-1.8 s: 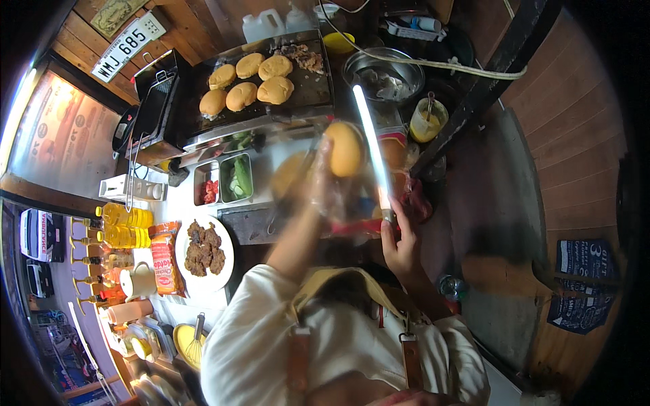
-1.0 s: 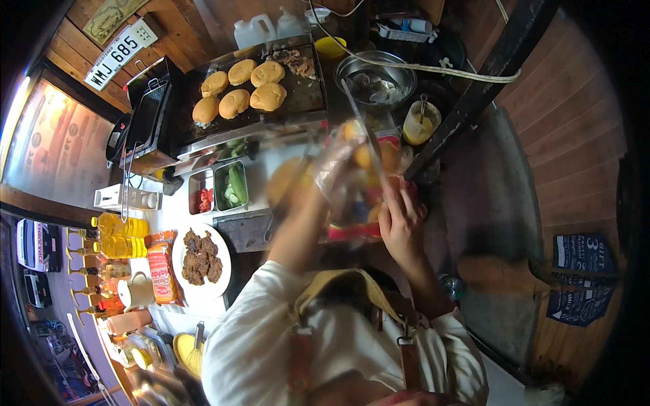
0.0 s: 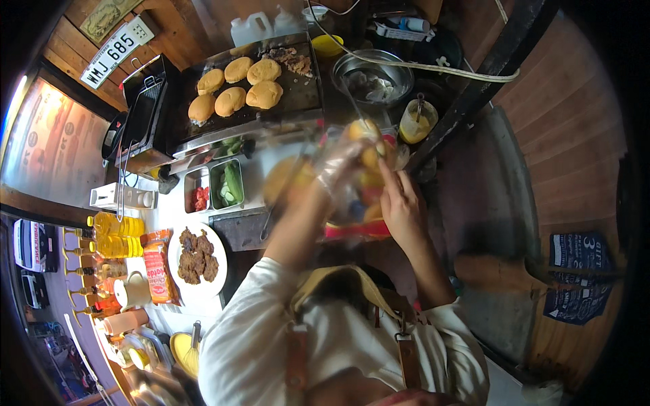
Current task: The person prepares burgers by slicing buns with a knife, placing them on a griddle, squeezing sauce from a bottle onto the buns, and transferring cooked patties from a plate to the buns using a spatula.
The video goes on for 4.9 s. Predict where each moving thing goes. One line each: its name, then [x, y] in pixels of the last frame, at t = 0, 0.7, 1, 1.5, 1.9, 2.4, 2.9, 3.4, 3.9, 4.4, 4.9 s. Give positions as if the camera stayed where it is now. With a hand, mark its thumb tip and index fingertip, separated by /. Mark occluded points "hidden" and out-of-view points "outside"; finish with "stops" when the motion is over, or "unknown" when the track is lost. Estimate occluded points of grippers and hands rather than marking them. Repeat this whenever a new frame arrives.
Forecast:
long serrated knife: [370, 134] [367, 139] [367, 145] [356, 161] [356, 200] [350, 178] [349, 187] stops
metal spatula with wooden handle: hidden hidden hidden hidden hidden hidden [276, 108] [194, 72] [303, 51] [301, 46] [284, 26]
burger bun top half: [372, 134] [377, 144] [377, 150] [359, 158] [312, 156] [258, 181] [230, 158] [202, 172] [199, 151] [193, 165] [209, 122]
burger bun bottom half: [357, 133] [360, 141] [359, 147] [346, 166] [305, 169] [255, 194] [224, 167] [199, 178] [193, 154] [188, 169] [205, 108]
left hand: [369, 139]/[371, 129] [359, 147]/[366, 144] [351, 148]/[365, 147] [333, 151]/[355, 148] [282, 159]/[306, 148] [244, 185]/[253, 172] [229, 165]/[233, 156] [197, 178]/[201, 166] [188, 158]/[199, 146] [175, 172]/[191, 153] [210, 111]/[211, 97]
right hand: [389, 190]/[383, 160] [383, 197]/[378, 170] [383, 203]/[376, 176] [382, 217]/[373, 190] [413, 248]/[399, 227] [364, 201]/[366, 178] [278, 101]/[284, 97] [200, 57]/[200, 56] [291, 24]/[302, 25] [289, 24]/[299, 21] outside/[294, 1]

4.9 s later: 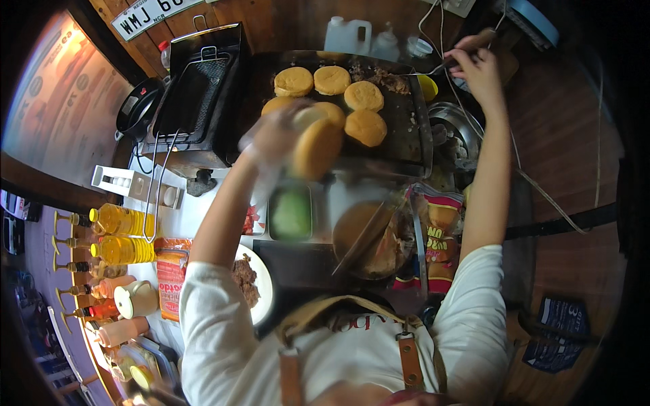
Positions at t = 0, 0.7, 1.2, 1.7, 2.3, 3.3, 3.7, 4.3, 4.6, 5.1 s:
metal spatula with wooden handle: [435, 71] [439, 116] [477, 196] [490, 203] [427, 115] [463, 153] [479, 167] [500, 195] [500, 202] [477, 172]
burger bun top half: [319, 148] hidden hidden [416, 143] [408, 141] stops
burger bun bottom half: [306, 122] [409, 110] [403, 110] stops
left hand: [314, 129]/[315, 111] [435, 98]/[429, 88] [393, 162]/[410, 154] [410, 146]/[411, 133] [379, 117]/[366, 104] [328, 182]/[321, 181] [321, 171]/[324, 172] [329, 173]/[321, 179] [317, 168]/[321, 174] [316, 167]/[324, 165]
right hand: [456, 49]/[455, 51] [444, 119]/[446, 118] [481, 212]/[489, 205] [506, 222]/[514, 217] [430, 126]/[431, 117] [483, 174]/[487, 169] [501, 189]/[505, 183] [519, 215]/[523, 209] [519, 221]/[523, 215] [499, 185]/[502, 179]

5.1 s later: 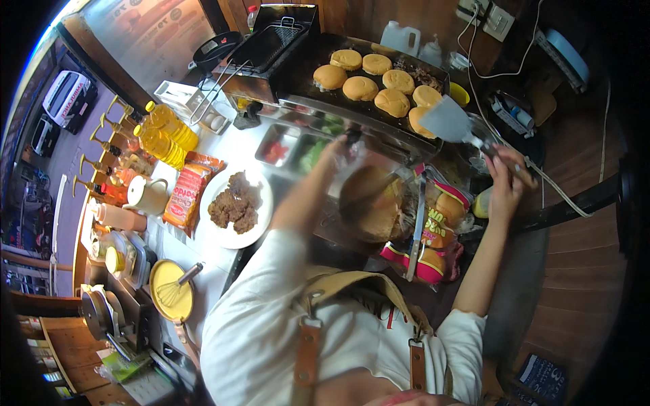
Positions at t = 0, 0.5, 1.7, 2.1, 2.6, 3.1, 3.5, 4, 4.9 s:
metal spatula with wooden handle: [471, 139] [382, 73] [374, 59] [390, 49] [403, 54] [376, 50] [381, 39] [387, 54] [404, 79]
burger bun bottom half: [346, 60] [346, 60] [346, 60] [346, 60] [346, 60] [344, 50] [330, 45] [328, 52] [328, 52]
burger bun top half: [329, 77] [329, 77] [324, 70] [315, 57] [316, 71] stops
left hand: [342, 135]/[350, 136] [312, 104]/[311, 100] [335, 76]/[332, 77] [324, 59]/[319, 57] [330, 53]/[321, 55] [342, 61]/[339, 56] [341, 50]/[333, 49] [322, 56]/[319, 55] [350, 100]/[352, 86]
right hand: [493, 156]/[496, 149] [393, 63]/[395, 64] [388, 49]/[387, 50] [412, 44]/[412, 45] [411, 52]/[412, 54] [379, 49]/[382, 50] [397, 41]/[397, 44] [395, 53]/[396, 55] [421, 74]/[421, 76]

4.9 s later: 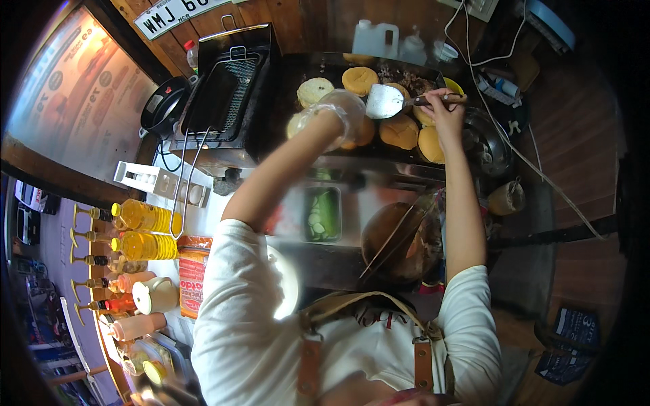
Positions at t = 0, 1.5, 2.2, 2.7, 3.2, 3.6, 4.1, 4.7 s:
metal spatula with wooden handle: [409, 101] [409, 60] [367, 72] [445, 84] [452, 86] [465, 80] [453, 110] [480, 111]
burger bun top half: [359, 132] [371, 138] stops
burger bun top half: [398, 131] [398, 131] [398, 131] [398, 131] [398, 131] [398, 131] [398, 131] [406, 149]
left hand: [352, 140]/[348, 120] [366, 78]/[351, 75] [311, 142]/[302, 120] [355, 109]/[350, 91] [384, 108]/[379, 86] [404, 89]/[398, 77] [400, 125]/[393, 108] [391, 152]/[386, 145]
right hand: [428, 93]/[428, 95] [426, 58]/[428, 60] [381, 67]/[383, 69] [448, 80]/[450, 81] [470, 87]/[470, 88] [487, 87]/[487, 87] [468, 111]/[468, 111] [507, 119]/[507, 119]

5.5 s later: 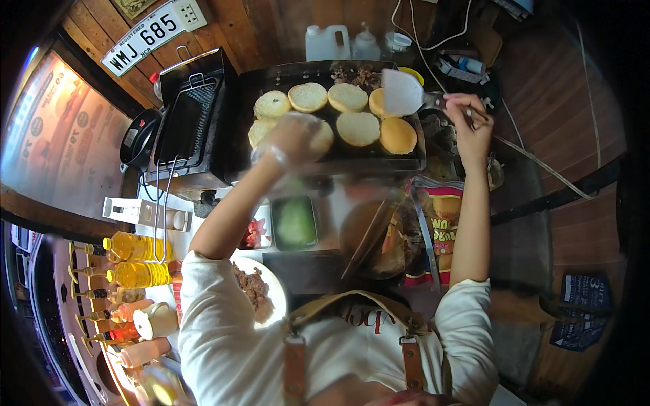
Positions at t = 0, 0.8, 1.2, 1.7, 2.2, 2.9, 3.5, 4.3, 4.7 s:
metal spatula with wooden handle: [431, 99] [431, 98] [433, 79] [433, 112] [449, 102] [417, 82] [411, 74] [372, 99] [344, 115]
left hand: [320, 145]/[313, 131] [391, 115]/[374, 109] [394, 91]/[376, 89] [393, 141]/[378, 125] [395, 140]/[386, 134] [392, 154]/[379, 135] [395, 154]/[385, 147] [255, 137]/[250, 137] [256, 151]/[255, 149]
right hand: [446, 104]/[447, 104] [431, 98]/[435, 98] [446, 86]/[449, 87] [440, 116]/[443, 115] [461, 102]/[463, 103] [430, 82]/[432, 84] [422, 72]/[425, 74] [392, 87]/[396, 86] [355, 99]/[359, 97]

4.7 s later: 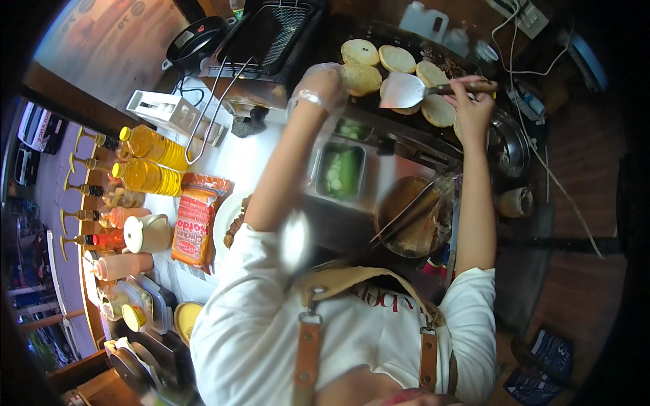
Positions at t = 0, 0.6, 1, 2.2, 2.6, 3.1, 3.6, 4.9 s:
metal spatula with wooden handle: [431, 90] [487, 119] [465, 148] hidden hidden hidden [451, 150] [451, 150]
squeeze bottle of pink sauce: [123, 266] [123, 266] [123, 266] [90, 291] [200, 154] [433, 30] [413, 6] [407, 11]
left hand: [339, 86]/[336, 83] [219, 254]/[214, 246] [217, 256]/[213, 252] [88, 295]/[72, 312] [139, 258]/[85, 224] outside [343, 33]/[339, 31] [334, 49]/[332, 41]
right hand: [454, 81]/[457, 82] [490, 99]/[497, 103] [479, 114]/[486, 126] [258, 311]/[242, 285] [275, 119]/[208, 99] [543, 35]/[508, 6] [409, 14]/outside [399, 18]/outside

